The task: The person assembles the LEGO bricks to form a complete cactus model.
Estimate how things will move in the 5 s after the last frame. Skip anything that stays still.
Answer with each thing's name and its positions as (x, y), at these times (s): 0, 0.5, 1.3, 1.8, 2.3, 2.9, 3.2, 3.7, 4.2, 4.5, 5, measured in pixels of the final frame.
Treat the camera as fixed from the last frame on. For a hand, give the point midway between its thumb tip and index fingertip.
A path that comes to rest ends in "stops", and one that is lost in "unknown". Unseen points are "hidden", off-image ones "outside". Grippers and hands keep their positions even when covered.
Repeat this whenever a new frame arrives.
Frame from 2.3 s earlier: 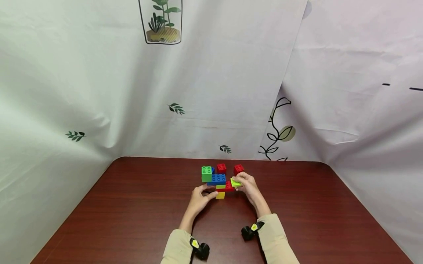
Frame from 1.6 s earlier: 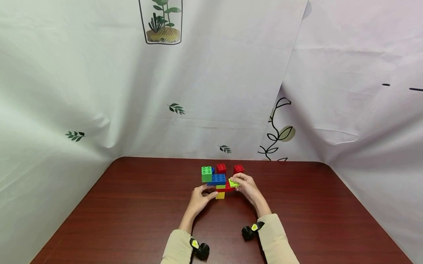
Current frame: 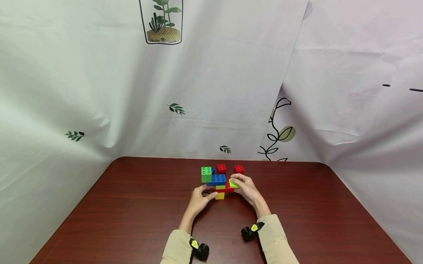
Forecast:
right hand: (228, 180) (227, 181) (228, 181) (229, 178) (237, 174) (243, 172) (240, 171) (236, 169) (238, 169) (242, 170) (243, 173)

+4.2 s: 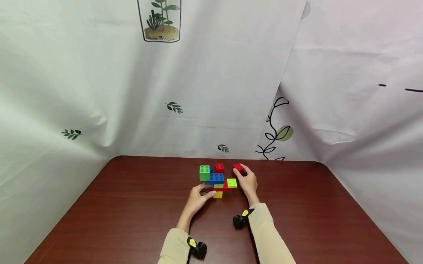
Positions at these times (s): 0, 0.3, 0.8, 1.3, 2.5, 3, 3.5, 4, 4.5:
red square LEGO brick: (239, 169) (240, 169) (241, 175) (241, 174) (239, 176) stops

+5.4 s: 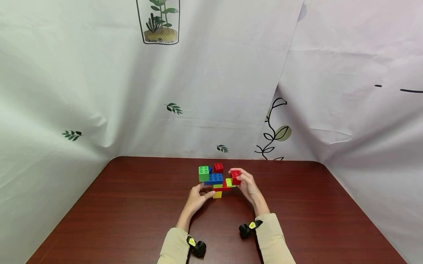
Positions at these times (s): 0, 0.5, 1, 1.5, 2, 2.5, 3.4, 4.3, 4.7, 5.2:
multicolored LEGO cactus model: (217, 183) (217, 183) (213, 183) (212, 184) (213, 185) (212, 185) stops
flat lime green LEGO plate: (229, 183) (229, 183) (225, 183) (224, 183) (225, 185) (225, 186) (222, 187) (221, 190) stops
red square LEGO brick: (236, 177) (236, 178) (232, 179) (230, 179) (232, 180) (231, 181) (229, 183) (229, 186) (229, 190) (229, 190)
right hand: (230, 174) (230, 175) (226, 176) (225, 177) (225, 172) (231, 170) (216, 163) (203, 169) stops

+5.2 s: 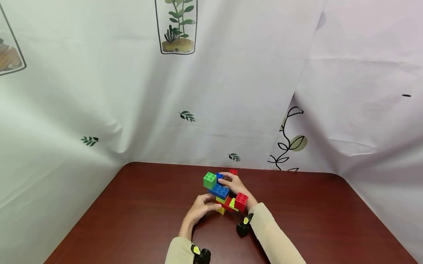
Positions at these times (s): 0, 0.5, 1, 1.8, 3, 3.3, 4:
blue square LEGO brick: (220, 178) (223, 178) (230, 173) (235, 171) (228, 182) (227, 182) (225, 185)
right hand: (216, 179) (221, 176) (231, 172) (234, 169) (224, 180) (224, 181) (221, 184)

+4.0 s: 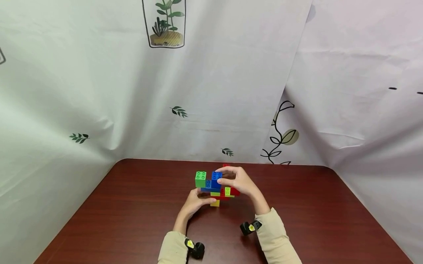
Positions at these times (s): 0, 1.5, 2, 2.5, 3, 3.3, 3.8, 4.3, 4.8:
right hand: (213, 178) (213, 179) (214, 180) (214, 181) (213, 181) (213, 181) (213, 180) (213, 180) (224, 168)

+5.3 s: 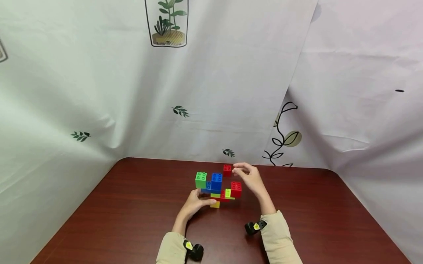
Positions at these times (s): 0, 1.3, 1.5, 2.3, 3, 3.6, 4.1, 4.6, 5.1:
red square LEGO brick: (227, 170) (227, 170) (226, 169) (227, 170) (229, 172) (232, 178) (233, 176) (234, 167) (232, 163)
right hand: (231, 169) (228, 169) (226, 169) (226, 169) (230, 170) (233, 176) (233, 174) (237, 163) (236, 160)

